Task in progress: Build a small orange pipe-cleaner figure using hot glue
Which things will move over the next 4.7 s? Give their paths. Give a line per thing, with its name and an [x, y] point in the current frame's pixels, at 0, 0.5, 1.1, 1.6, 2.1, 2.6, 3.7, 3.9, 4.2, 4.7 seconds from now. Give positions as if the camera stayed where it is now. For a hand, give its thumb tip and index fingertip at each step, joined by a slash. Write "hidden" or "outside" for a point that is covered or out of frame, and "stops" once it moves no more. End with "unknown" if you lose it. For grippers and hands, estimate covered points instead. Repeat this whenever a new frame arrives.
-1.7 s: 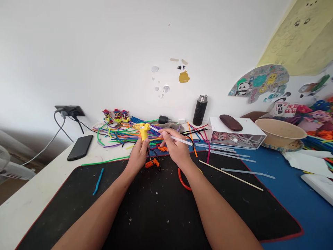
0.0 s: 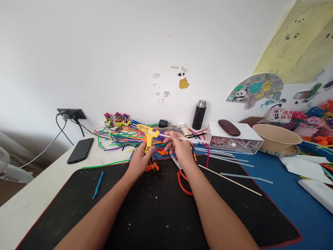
yellow hot glue gun: [149, 135] [149, 136] [150, 137] [151, 138] [147, 136] [148, 138] [147, 137] [146, 136] [156, 138] [159, 136]
long translucent glue stick: [182, 139] [183, 141] [185, 141] [185, 143] [181, 139] [182, 139] [188, 144] [186, 145] [182, 150] [185, 138]
left hand: [155, 146]/[150, 151] [155, 148]/[152, 150] [157, 151]/[154, 153] [158, 151]/[156, 154] [154, 148]/[152, 151] [156, 150]/[154, 153] [155, 149]/[156, 151] [154, 148]/[152, 153] [159, 155]/[157, 156] [145, 152]/[143, 156]
right hand: [170, 130]/[165, 134] [167, 131]/[165, 141] [169, 131]/[165, 141] [166, 132]/[163, 142] [168, 131]/[163, 142] [168, 131]/[166, 144] [165, 133]/[160, 145] [152, 142]/[153, 147] [149, 145]/[152, 153] [155, 139]/[155, 145]

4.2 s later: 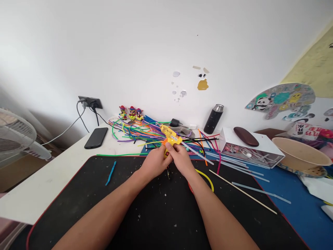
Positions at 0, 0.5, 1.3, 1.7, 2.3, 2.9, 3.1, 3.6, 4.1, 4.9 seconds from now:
yellow hot glue gun: [171, 136] [176, 135] [182, 135] [181, 134] [175, 137] [175, 139] stops
long translucent glue stick: [197, 153] [203, 141] [209, 141] [210, 142] [204, 140] stops
orange pipe-cleaner figure body: [161, 164] [161, 164] [161, 165] [156, 140] [152, 137] [147, 131] [147, 130] [148, 131] [149, 132] [152, 135]
left hand: [171, 153]/[169, 154] [159, 149]/[156, 153] [163, 166]/[161, 165] [159, 138]/[156, 138] [154, 134]/[152, 136] [147, 130]/[144, 130] [147, 130]/[143, 129] [148, 131]/[145, 130] [151, 132]/[147, 131] [154, 134]/[152, 133]
right hand: [165, 143]/[166, 150] [173, 138]/[170, 143] [180, 134]/[173, 140] [181, 135]/[173, 140] [175, 137]/[168, 143] [172, 137]/[169, 145] [167, 140]/[167, 149] [169, 138]/[168, 148] [169, 139]/[168, 149] [167, 139]/[170, 152]

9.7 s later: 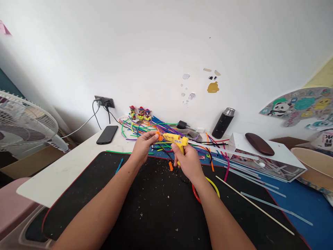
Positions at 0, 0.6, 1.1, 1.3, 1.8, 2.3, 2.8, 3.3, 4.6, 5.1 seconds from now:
long translucent glue stick: [213, 149] [213, 161] [212, 158] [218, 156] [217, 155] [219, 154] [218, 155] [219, 154] [218, 155] [220, 152]
right hand: [172, 143]/[174, 154] [169, 147]/[171, 150] [167, 148]/[170, 152] [171, 145]/[173, 154] stops

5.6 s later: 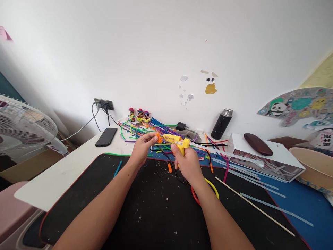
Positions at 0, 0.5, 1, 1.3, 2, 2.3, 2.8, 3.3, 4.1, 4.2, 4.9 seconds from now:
yellow hot glue gun: [178, 142] [178, 142] [178, 142] [179, 142] [178, 142] [178, 142] [176, 142] [175, 144] [171, 149] [170, 151] [150, 170]
long translucent glue stick: [220, 152] [220, 152] [219, 152] [220, 152] [220, 152] [219, 152] [218, 152] [215, 158] [203, 148] [201, 148] [150, 219]
orange pipe-cleaner figure body: [159, 139] [160, 140] [160, 140] [160, 139] [159, 139] [159, 138] [158, 138] [158, 138] [145, 130] stops
left hand: [160, 137]/[159, 135] [161, 138]/[160, 135] [162, 138]/[161, 136] [162, 138]/[161, 136] [161, 137]/[160, 135] [161, 137]/[160, 135] [161, 137]/[158, 134] [160, 137]/[158, 134] [147, 129]/[144, 128] [145, 128]/[144, 127] [147, 127]/[146, 126]
right hand: [172, 143]/[175, 159] [172, 143]/[175, 159] [172, 143]/[174, 159] [173, 143]/[175, 159] [172, 143]/[175, 159] [171, 144]/[173, 158] [171, 145]/[172, 157] [170, 146]/[172, 157] [167, 155]/[169, 161] [166, 157]/[170, 163] [147, 177]/[150, 168]

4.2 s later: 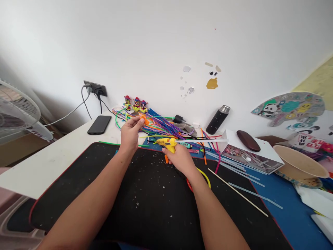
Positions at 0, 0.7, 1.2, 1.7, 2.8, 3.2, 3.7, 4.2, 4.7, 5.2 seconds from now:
yellow hot glue gun: [168, 143] [147, 160] stops
long translucent glue stick: [199, 141] [147, 205] [137, 197] stops
orange pipe-cleaner figure body: [144, 120] [146, 120] [160, 110] [170, 101] [175, 112] [174, 130] [171, 131] [169, 126] [164, 122] [165, 124]
small orange pipe-cleaner coil: [166, 159] hidden hidden hidden [170, 152] [175, 141] [163, 147] stops
left hand: [145, 118]/[143, 117] [147, 117]/[145, 116] [163, 109]/[161, 107] [173, 99]/[171, 100] [178, 112]/[175, 111] [176, 129]/[173, 128] [174, 129]/[171, 129] [171, 124]/[168, 124] [165, 119]/[164, 120] [166, 122]/[164, 123]
right hand: [164, 149]/[167, 154] [144, 167]/[147, 159] [157, 154]/[157, 151] [167, 153]/[171, 157] [171, 149]/[171, 149] [178, 137]/[179, 139] [177, 141]/[176, 143] [166, 148]/[167, 150] [160, 147]/[165, 149] [162, 148]/[164, 152]

